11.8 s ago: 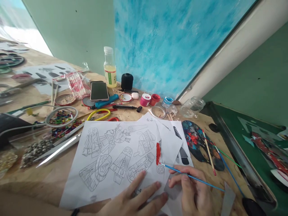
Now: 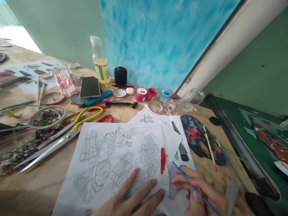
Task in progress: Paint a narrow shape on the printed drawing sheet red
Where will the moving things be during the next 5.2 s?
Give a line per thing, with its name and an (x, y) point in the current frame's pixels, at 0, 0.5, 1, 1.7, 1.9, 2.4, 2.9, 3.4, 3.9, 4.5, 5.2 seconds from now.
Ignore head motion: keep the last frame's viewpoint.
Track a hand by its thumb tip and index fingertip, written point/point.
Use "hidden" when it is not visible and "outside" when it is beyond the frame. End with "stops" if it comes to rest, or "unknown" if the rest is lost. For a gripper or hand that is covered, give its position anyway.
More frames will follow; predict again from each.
right hand: (194, 188)/(177, 186) (186, 178)/(176, 173) (188, 177)/(181, 170) (186, 180)/(181, 173) (186, 179)/(181, 173) (190, 178)/(185, 172) (188, 180)/(183, 175) (190, 180)/(184, 174) (188, 176)/(183, 169) (188, 176)/(183, 168) (189, 175)/(184, 171)

